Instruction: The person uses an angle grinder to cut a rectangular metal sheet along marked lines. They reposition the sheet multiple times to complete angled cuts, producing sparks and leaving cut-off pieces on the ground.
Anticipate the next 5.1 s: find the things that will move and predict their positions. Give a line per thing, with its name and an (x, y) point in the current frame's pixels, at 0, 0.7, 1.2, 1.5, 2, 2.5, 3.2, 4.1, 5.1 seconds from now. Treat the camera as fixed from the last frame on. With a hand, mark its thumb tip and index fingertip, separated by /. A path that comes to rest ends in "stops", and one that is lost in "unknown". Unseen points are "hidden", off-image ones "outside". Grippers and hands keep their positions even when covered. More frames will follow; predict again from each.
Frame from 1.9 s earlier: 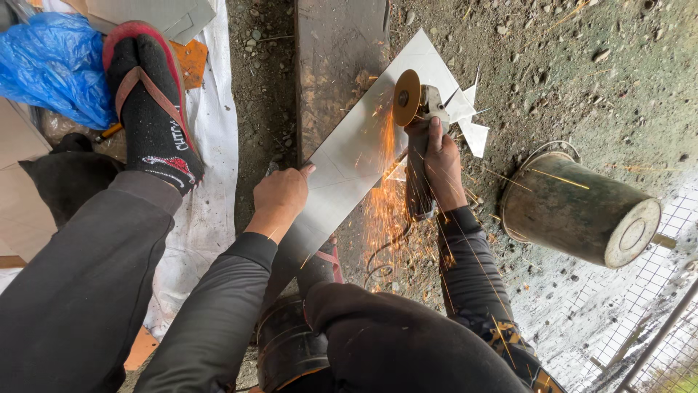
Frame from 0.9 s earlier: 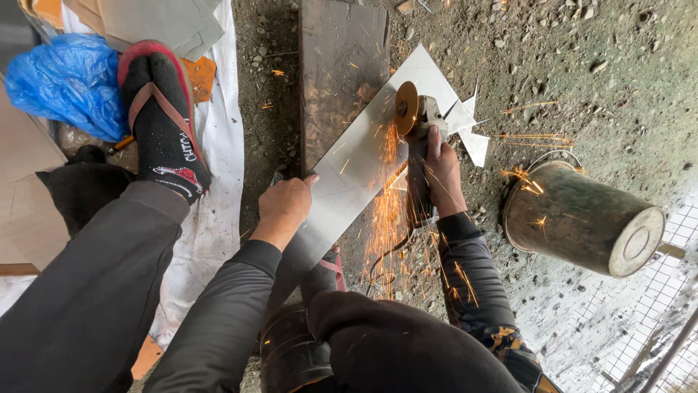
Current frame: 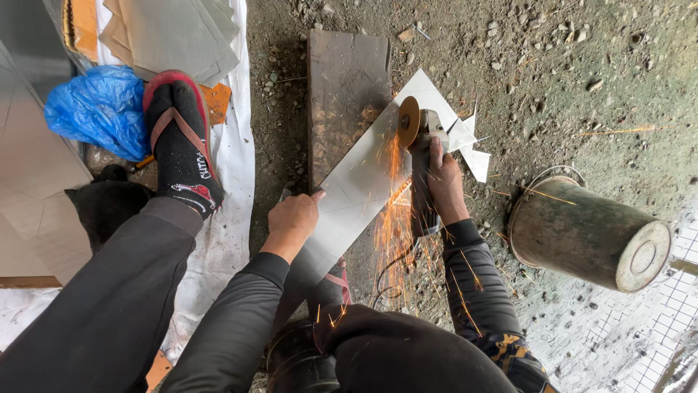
angle grinder: (423, 159) (423, 157) (424, 153) (424, 152) (423, 149) (423, 145) (423, 144) (443, 222) (437, 285)
long marked metal sheet: (347, 202) (347, 201) (346, 201) (345, 201) (345, 199) (345, 198) (346, 199) (359, 181) (356, 116)
left hand: (321, 192)/(305, 217) (319, 192)/(305, 214) (319, 192)/(304, 214) (319, 193)/(305, 215) (319, 192)/(304, 214) (319, 192)/(304, 213) (319, 194)/(303, 215) (329, 173)/(318, 182) (408, 128)/(408, 99)
right hand: (437, 143)/(430, 166) (435, 139)/(431, 163) (438, 135)/(429, 160) (437, 133)/(430, 155) (436, 131)/(426, 152) (437, 126)/(427, 150) (436, 124)/(431, 149) (470, 211)/(443, 216) (466, 287)/(442, 284)

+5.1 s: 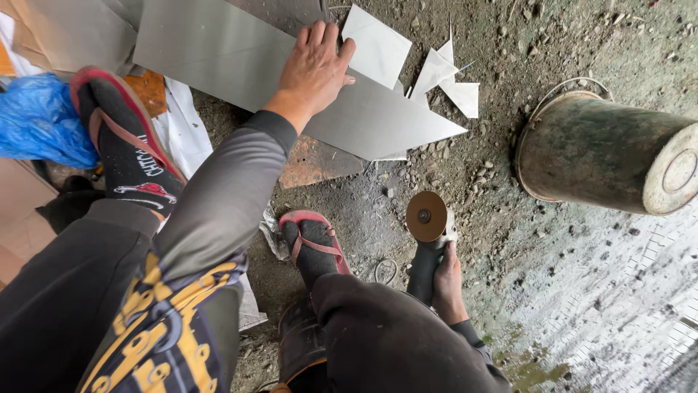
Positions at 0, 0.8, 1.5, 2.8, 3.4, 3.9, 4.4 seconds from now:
angle grinder: (428, 246) (441, 258) (395, 178) (399, 218) (399, 218) (397, 215) (396, 211)
long marked metal sheet: (289, 79) (296, 190) (264, 82) (301, 91) (300, 94) (291, 84) (278, 75)
left hand: (353, 79)/(343, 44) (176, 194)/(152, 175) (210, 87)/(219, 95) (231, 62)/(238, 74) (221, 59)/(230, 74) (225, 69)/(220, 70) (225, 65)/(220, 70)
right hand: (456, 243)/(435, 243) (463, 265)/(447, 263) (425, 161)/(399, 164) (409, 212)/(408, 207) (409, 214)/(409, 211) (408, 209)/(407, 206) (406, 205)/(405, 206)

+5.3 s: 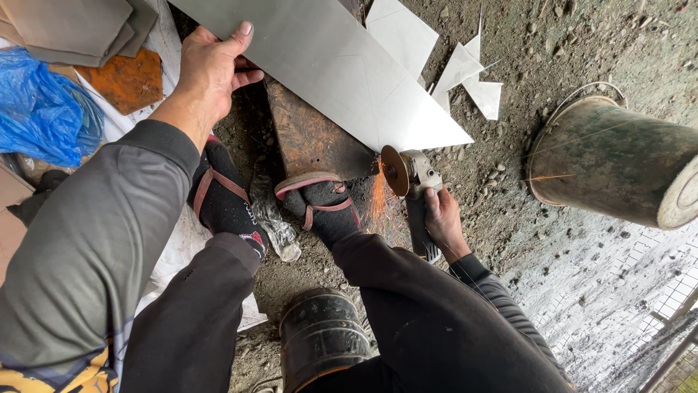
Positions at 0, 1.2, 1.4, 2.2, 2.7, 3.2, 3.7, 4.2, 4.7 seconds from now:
angle grinder: (417, 194) (417, 185) (418, 183) (419, 173) (418, 166) (419, 161) (419, 154) (419, 154) (421, 181)
left hand: (248, 26)/(243, 29) (244, 31)/(243, 34) (244, 32)/(244, 36) (244, 32)/(240, 40) (245, 34)/(241, 41) (246, 34)/(244, 42) stops
right hand: (430, 188)/(424, 186) (429, 181)/(427, 183) (430, 178)/(428, 181) (430, 167)/(428, 171) (433, 161)/(427, 167) (430, 155)/(425, 160) (432, 147)/(426, 162) (433, 148)/(428, 163) (433, 175)/(428, 182)

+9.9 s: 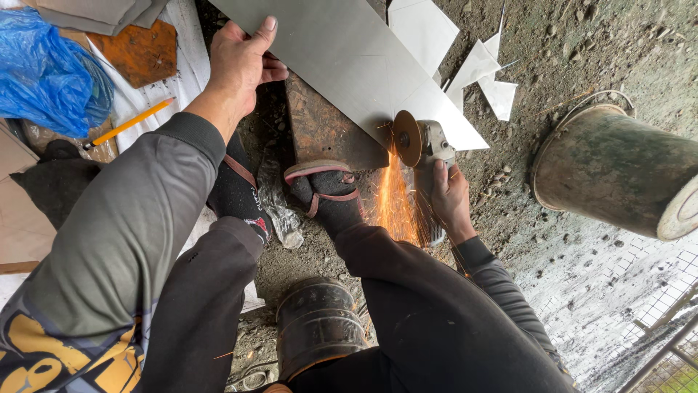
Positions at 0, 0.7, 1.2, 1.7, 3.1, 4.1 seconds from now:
angle grinder: (426, 168) (426, 167) (426, 166) (424, 167) (436, 162) (425, 141)
long marked metal sheet: (334, 51) (330, 50) (330, 51) (329, 51) (316, 42) (144, 86)
left hand: (272, 20)/(272, 31) (271, 20)/(271, 29) (273, 20)/(272, 32) (271, 21)/(270, 32) (262, 16)/(265, 24) (37, 114)/(42, 104)
right hand: (440, 162)/(436, 173) (440, 161)/(435, 171) (440, 159)/(435, 170) (438, 158)/(434, 171) (460, 160)/(440, 161) (446, 134)/(433, 147)

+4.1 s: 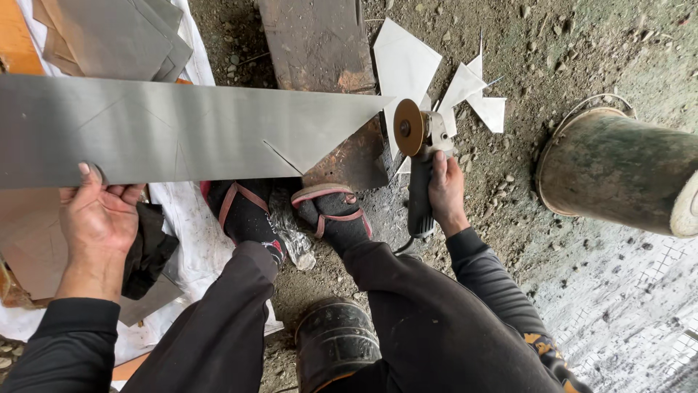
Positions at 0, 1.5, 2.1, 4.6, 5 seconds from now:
angle grinder: (422, 159) (421, 146) (421, 149) (487, 199) (475, 190)
long marked metal sheet: (169, 131) (167, 126) (165, 125) (406, 55) (449, 66)
left hand: (84, 162)/(88, 153) (84, 149)/(85, 141) (85, 149)/(84, 139) (480, 87)/(486, 62) (345, 92)/(339, 73)
right hand: (440, 152)/(432, 165) (438, 137)/(427, 143) (436, 139)/(427, 152) (520, 196)/(489, 185) (509, 189)/(480, 179)

